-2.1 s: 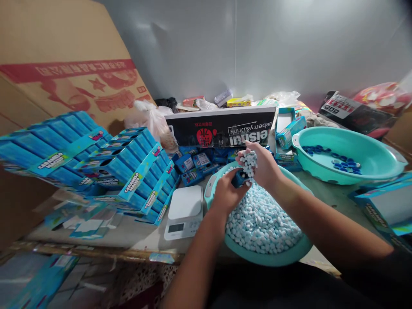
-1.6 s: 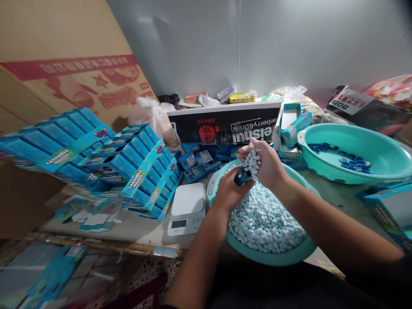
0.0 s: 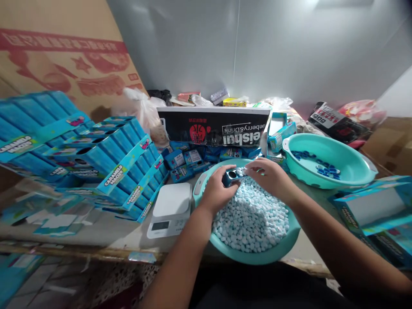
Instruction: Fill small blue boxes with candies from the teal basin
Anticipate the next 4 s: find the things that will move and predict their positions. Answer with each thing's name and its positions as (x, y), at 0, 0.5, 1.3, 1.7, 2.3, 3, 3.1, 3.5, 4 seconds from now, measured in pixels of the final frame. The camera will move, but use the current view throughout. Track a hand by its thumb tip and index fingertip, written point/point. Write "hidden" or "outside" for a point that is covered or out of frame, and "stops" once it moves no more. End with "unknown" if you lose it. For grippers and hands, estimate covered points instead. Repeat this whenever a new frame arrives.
handful of white and blue candies: hidden hidden hidden hidden hidden hidden hidden (242, 193) (265, 161)
right hand: (247, 170)/(246, 172) (235, 173)/(230, 177) (240, 173)/(233, 172) (254, 173)/(247, 174) (250, 178)/(237, 168) (234, 215)/(238, 191) (234, 221)/(239, 194) (243, 206)/(243, 198) (254, 153)/(255, 155)

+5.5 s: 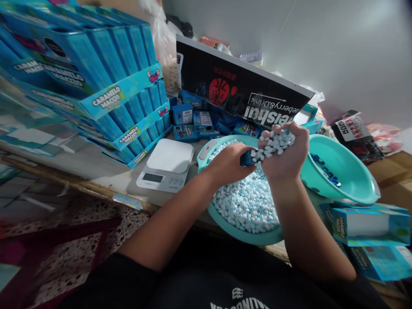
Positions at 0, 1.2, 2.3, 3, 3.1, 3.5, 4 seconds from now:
small blue candy box: (248, 159) (245, 159) (242, 160) (237, 158) (238, 156) (206, 137) (168, 145)
handful of white and blue candies: (274, 143) (285, 136) hidden hidden hidden hidden hidden
left hand: (253, 166)/(258, 155) (254, 166)/(259, 151) (253, 165)/(263, 150) (253, 165)/(258, 148) (254, 163)/(256, 146) (228, 143)/(223, 120) (175, 145)/(169, 121)
right hand: (291, 123)/(287, 130) (296, 121)/(289, 136) (285, 147)/(277, 153) (276, 156)/(270, 164) (286, 153)/(275, 164) (264, 160)/(261, 169) (254, 166)/(250, 169)

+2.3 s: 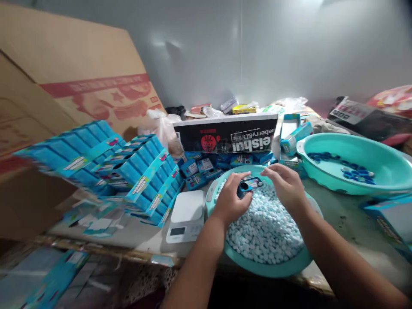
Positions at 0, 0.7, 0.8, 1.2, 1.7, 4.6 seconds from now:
small blue candy box: (249, 186) (246, 185) (246, 184) (212, 181) (185, 197) (187, 197)
left hand: (250, 192)/(252, 176) (251, 191)/(248, 175) (250, 189)/(246, 174) (218, 183)/(210, 168) (187, 196)/(179, 180) (149, 221)/(126, 223)
right hand: (264, 169)/(263, 175) (261, 179)/(262, 186) (267, 173)/(267, 184) (257, 184)/(261, 192) (253, 192)/(254, 195) (248, 152)/(250, 152)

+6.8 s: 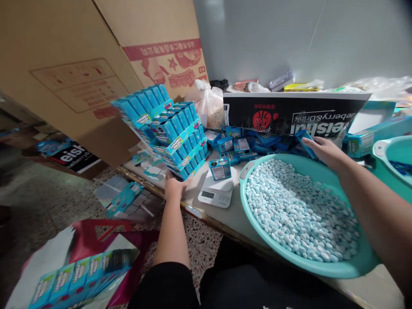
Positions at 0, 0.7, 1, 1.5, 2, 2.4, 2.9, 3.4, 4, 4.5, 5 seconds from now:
small blue candy box: (220, 169) (220, 169) (223, 168) (221, 168) (250, 165) (254, 154) (248, 154) (213, 163) (214, 168) stops
left hand: (189, 179)/(172, 168) (206, 176)/(202, 167) (226, 168)/(224, 156) (221, 169)/(217, 157) (246, 168)/(255, 156) (257, 170)/(269, 162) (252, 170)/(264, 162) (218, 164)/(210, 154) (201, 172)/(199, 163) (188, 169)/(198, 164) (197, 170)/(198, 162)

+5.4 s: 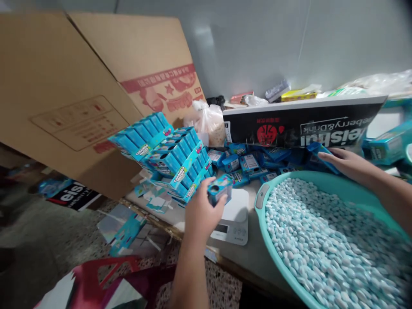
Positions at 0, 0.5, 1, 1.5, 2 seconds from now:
small blue candy box: (220, 189) (128, 165) (150, 167) (125, 178) (133, 174)
left hand: (224, 196)/(214, 180) (139, 158)/(125, 166) (171, 156)/(150, 167) (153, 162)/(135, 188) (156, 155)/(142, 177)

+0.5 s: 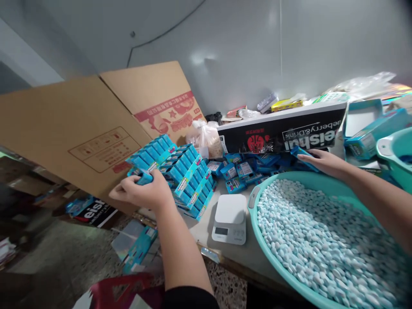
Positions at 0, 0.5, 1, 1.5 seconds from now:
small blue candy box: (143, 179) (159, 179) (141, 188) (146, 185)
left hand: (151, 173)/(141, 179) (174, 169)/(158, 179) (160, 175)/(148, 195) (163, 169)/(152, 187)

